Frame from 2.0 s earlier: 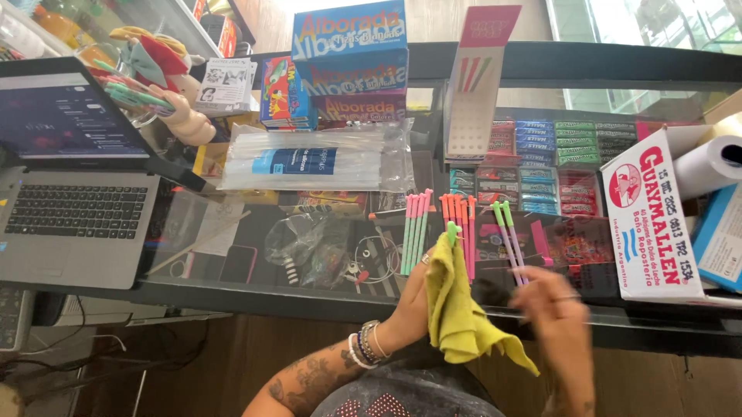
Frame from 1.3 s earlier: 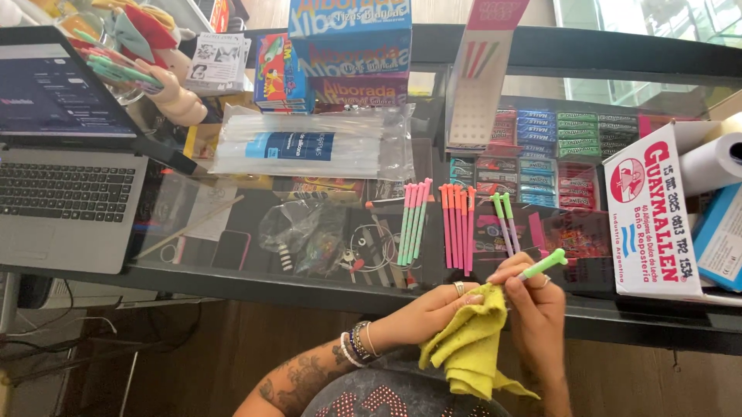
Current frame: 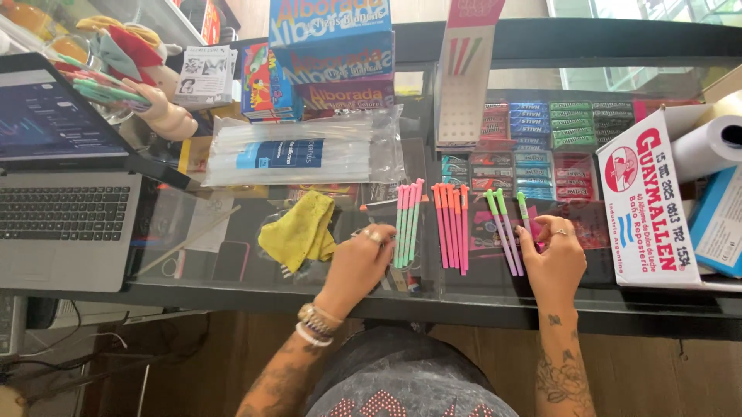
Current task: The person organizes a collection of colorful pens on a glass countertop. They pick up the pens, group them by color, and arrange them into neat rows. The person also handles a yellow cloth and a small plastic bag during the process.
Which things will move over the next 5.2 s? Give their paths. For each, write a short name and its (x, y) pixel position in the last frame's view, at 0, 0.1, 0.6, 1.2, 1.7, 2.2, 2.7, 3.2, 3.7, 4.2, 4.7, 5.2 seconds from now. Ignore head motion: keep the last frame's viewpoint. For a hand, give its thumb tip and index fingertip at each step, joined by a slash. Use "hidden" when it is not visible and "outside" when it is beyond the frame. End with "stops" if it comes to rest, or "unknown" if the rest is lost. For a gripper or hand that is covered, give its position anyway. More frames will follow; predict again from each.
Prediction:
mint green pen: (399, 226) (399, 226) (395, 218) (383, 228) (368, 215) (357, 215) (292, 224) (298, 234) (298, 229) (294, 228) (298, 233) (307, 245)
pink pen: (441, 226) (441, 226) (441, 226) (441, 226) (441, 226) (465, 222) (371, 247) (348, 243) stops
lilac pen: (502, 233) (502, 233) (502, 233) (496, 228) (488, 224) (482, 218) (374, 240) (358, 230) stops
green pen cap: (492, 203) (492, 203) (492, 203) (489, 199) (485, 200) (480, 194) (362, 218) (361, 208) stops
orange pen cap: (437, 196) (437, 196) (437, 196) (437, 196) (437, 196) (464, 195) (368, 212) (340, 212) stops
pink pen cap: (401, 197) (401, 197) (399, 189) (387, 199) (370, 185) (355, 186) (283, 192) (302, 207) (305, 206) (302, 204) (311, 208) (337, 226)
bunch of mint pens with pink caps: (409, 224) (409, 224) (409, 224) (409, 224) (409, 224) (409, 224) (409, 224) (396, 210) (401, 202) (436, 206) (441, 217) (441, 217)
left hand: (391, 243)/(392, 233) (400, 241)/(395, 227) (396, 239)/(383, 241) (385, 246)/(375, 248) (369, 232)/(374, 221) (360, 229)/(363, 216) (304, 234)/(302, 224) (311, 251)/(306, 237) (310, 250)/(307, 234) (306, 249)/(303, 232) (310, 257)/(313, 241) (307, 260)/(321, 270)
right hand: (520, 231)/(536, 226) (521, 233)/(538, 228) (524, 239)/(537, 239) (501, 255)/(500, 252) (483, 232)/(495, 229) (469, 226)/(493, 224) (377, 246)/(392, 239) (351, 239)/(372, 226) (380, 232)/(386, 205) (411, 237)/(422, 203) (340, 248)/(341, 223) (340, 222)/(331, 229)

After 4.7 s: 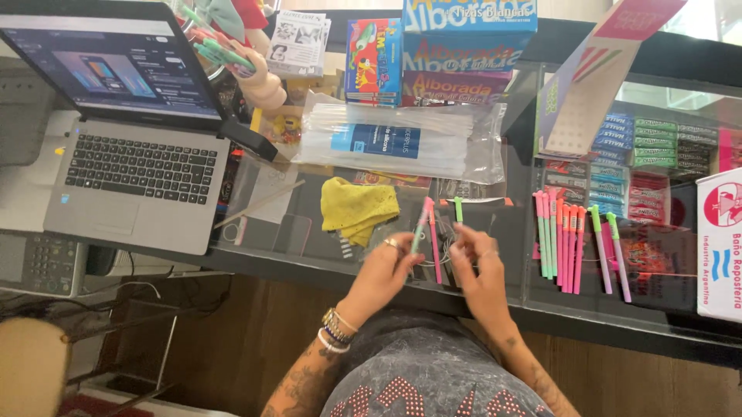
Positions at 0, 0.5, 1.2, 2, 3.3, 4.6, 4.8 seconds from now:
mint green pen: (417, 235) (432, 249) (399, 234) (393, 237) (393, 237) (393, 237) (394, 230)
pink pen: (436, 244) (436, 244) (436, 244) (436, 244) (430, 249) (434, 248) (438, 264)
lilac pen: (460, 233) (460, 233) (455, 247) (458, 294) (467, 259) stops
green pen cap: (458, 210) (458, 210) (467, 215) (590, 215) hidden hidden (479, 208)
orange pen cap: (431, 213) (431, 213) (431, 213) (431, 213) (447, 208) (461, 203) (468, 203)
pink pen cap: (425, 210) (455, 231) (412, 210) stops
left hand: (417, 257)/(417, 241) (418, 260)/(429, 272) (414, 238)/(391, 241) (453, 315)/(428, 329) (418, 273)/(420, 249) (438, 264)/(417, 272) (432, 256)/(403, 259)
right hand: (450, 253)/(452, 228) (455, 228)/(440, 232) (453, 249)/(463, 258) (604, 210)/(585, 218) (439, 213)/(442, 221) (453, 209)/(471, 215) (463, 211)/(481, 215)

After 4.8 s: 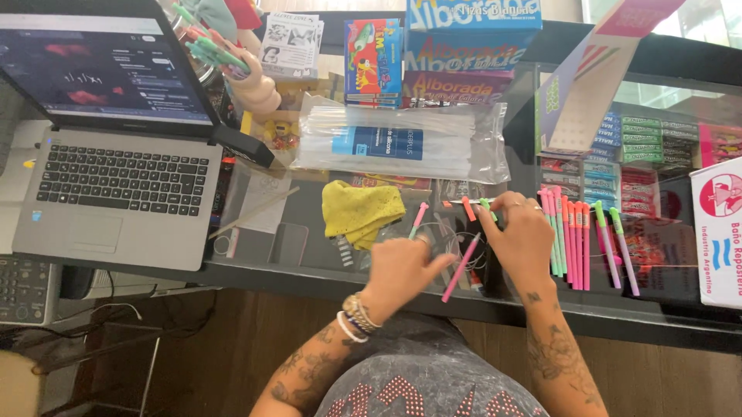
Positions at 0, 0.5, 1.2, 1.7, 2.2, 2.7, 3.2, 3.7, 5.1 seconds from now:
mint green pen: (412, 235) (439, 244) (430, 248) (432, 250) (471, 251) (433, 250) (430, 238) (424, 225) (460, 234)
pink pen: (460, 269) (504, 289) (504, 289) (504, 289) (501, 275) (455, 251) (460, 223) stops
lilac pen: (545, 262) (545, 262) (545, 262) (563, 255) (525, 250) (475, 243) (481, 245) (479, 247) (487, 241)
pink pen cap: (421, 213) (447, 218) (462, 205) stops
left hand: (449, 260)/(417, 265) (438, 257)/(429, 254) (426, 262)/(424, 267) (437, 257)/(439, 262) (470, 265)/(477, 258) (431, 265)/(431, 226) (417, 269)/(444, 233) (419, 263)/(420, 221) (439, 244)/(451, 251)
right hand: (476, 212)/(494, 216) (444, 219)/(439, 223) (448, 205)/(471, 222) (542, 281)/(563, 287) (489, 293)/(497, 300) (455, 275)/(466, 290) (453, 276)/(463, 287) (446, 279)/(460, 286) (510, 211)/(500, 212)

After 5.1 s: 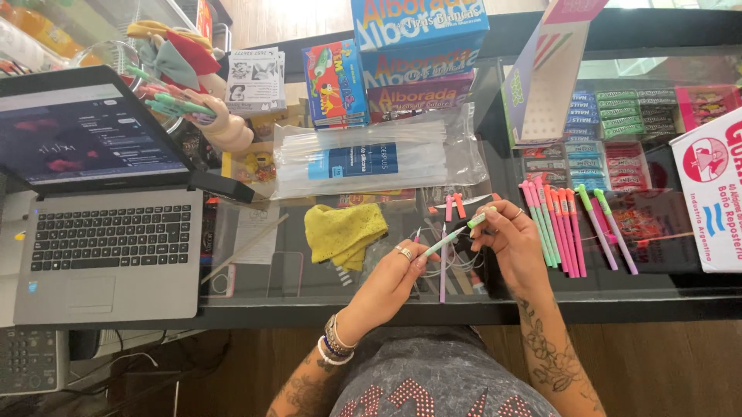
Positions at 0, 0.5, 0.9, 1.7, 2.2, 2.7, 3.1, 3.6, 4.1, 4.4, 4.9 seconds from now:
mint green pen: (442, 244) (444, 246) (450, 253) (449, 252) (387, 237) stops
pink pen: (414, 240) (414, 240) (414, 240) (414, 240) (414, 240) (414, 240) (414, 240) (420, 268) (421, 270) (416, 279) (420, 262)
green pen cap: (479, 219) (469, 228) (469, 220) (461, 228) (394, 211) stops
orange pen cap: (460, 205) (460, 205) (460, 205) (460, 205) (460, 205) (468, 212) (477, 210) (491, 205) (476, 215) (477, 218) (481, 224)
pink pen cap: (449, 207) (449, 207) (449, 207) (449, 207) (449, 207) (449, 207) (449, 207) (449, 207) (449, 207) (448, 212) (476, 182)
left hand: (421, 258)/(435, 263) (426, 258)/(441, 262) (440, 262)/(457, 269) (439, 267)/(443, 285) (395, 254)/(381, 261) (397, 255)/(381, 255) (397, 258)/(383, 252) (419, 277)/(406, 257) (413, 282)/(404, 277) (414, 282)/(406, 276) (412, 262)/(411, 249)
right hand: (490, 212)/(481, 214) (465, 222)/(464, 226) (457, 251)/(482, 199) (443, 263)/(470, 206) (467, 234)/(476, 214) (471, 221)/(469, 200) (477, 215)/(484, 187) (486, 209)/(486, 189) (473, 216)/(470, 201) (459, 210)/(452, 205) (480, 184)/(476, 179)

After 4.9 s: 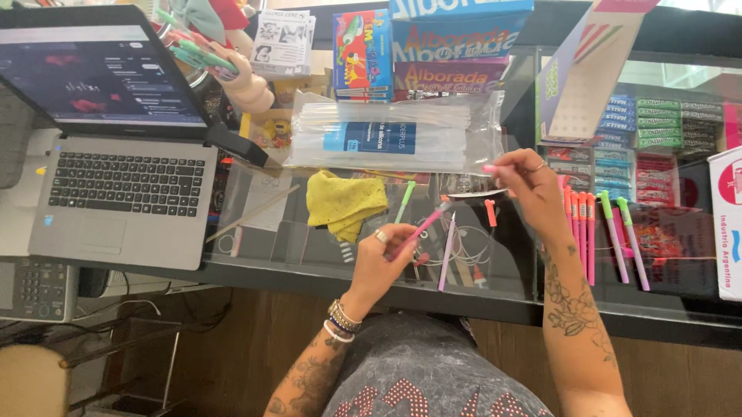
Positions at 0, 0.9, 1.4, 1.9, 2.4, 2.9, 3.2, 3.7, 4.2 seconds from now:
pink pen: (420, 231) (423, 225) (421, 231) (426, 230) (426, 206) (422, 223) stops
orange pen cap: (490, 213) (490, 213) (490, 213) (490, 213) (490, 213) (492, 206) (487, 205) (480, 197) (476, 201)
pink pen cap: (493, 170) (466, 197) (445, 217) (444, 218) (435, 187) (435, 201) stops
left hand: (415, 243)/(416, 230) (414, 236)/(417, 225) (419, 239)/(421, 231) (423, 239)/(423, 235) (419, 231)/(426, 221) (431, 255)/(428, 220) (433, 253)/(428, 218) (433, 253)/(427, 220) (435, 255)/(434, 229)
right hand: (496, 172)/(493, 166) (468, 189)/(465, 191) (449, 200)/(442, 209) (453, 201)/(441, 213) (509, 163)/(498, 176) (489, 212)/(492, 199) (487, 210)/(482, 195) (476, 198)/(476, 183) (468, 200)/(472, 189)

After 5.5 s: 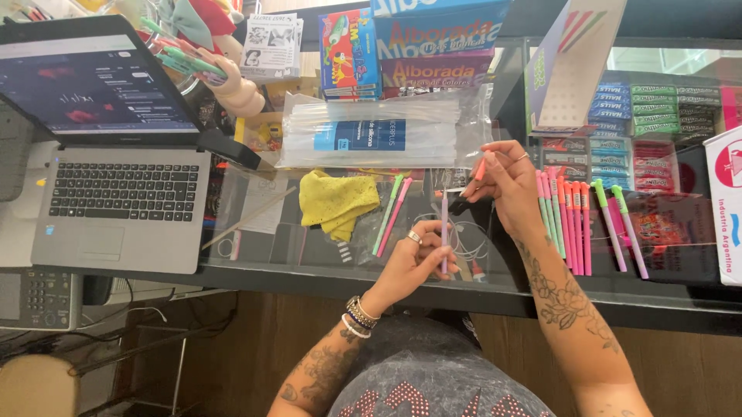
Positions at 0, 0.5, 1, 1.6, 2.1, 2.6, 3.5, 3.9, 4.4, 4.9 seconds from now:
pink pen: (393, 219) (393, 219) (393, 219) (393, 219) (393, 219) (393, 219) (393, 215) (415, 227) (423, 236) (409, 243)
lilac pen: (445, 233) (458, 228) (457, 226) (460, 226) (453, 226) (447, 222) (397, 227) (415, 239) (437, 242) (389, 226)
orange pen cap: (480, 168) (477, 171) (473, 175) (478, 175) (463, 189) (465, 183) hidden hidden hidden (447, 194)
left hand: (447, 251)/(449, 229) (457, 258)/(463, 238) (454, 256)/(461, 236) (454, 258)/(460, 238) (451, 254)/(456, 234) (445, 251)/(437, 227) (399, 258)/(392, 234) (416, 259)/(410, 234) (418, 268)/(415, 245) (378, 242)/(377, 223)
right hand: (489, 154)/(486, 149) (484, 157)/(482, 151) (481, 162)/(478, 154) (488, 162)/(484, 152) (464, 182)/(464, 166) (471, 183)/(462, 166) (428, 210)/(408, 197) (426, 223)/(423, 219) (425, 241)/(424, 238) (415, 243)/(422, 241)

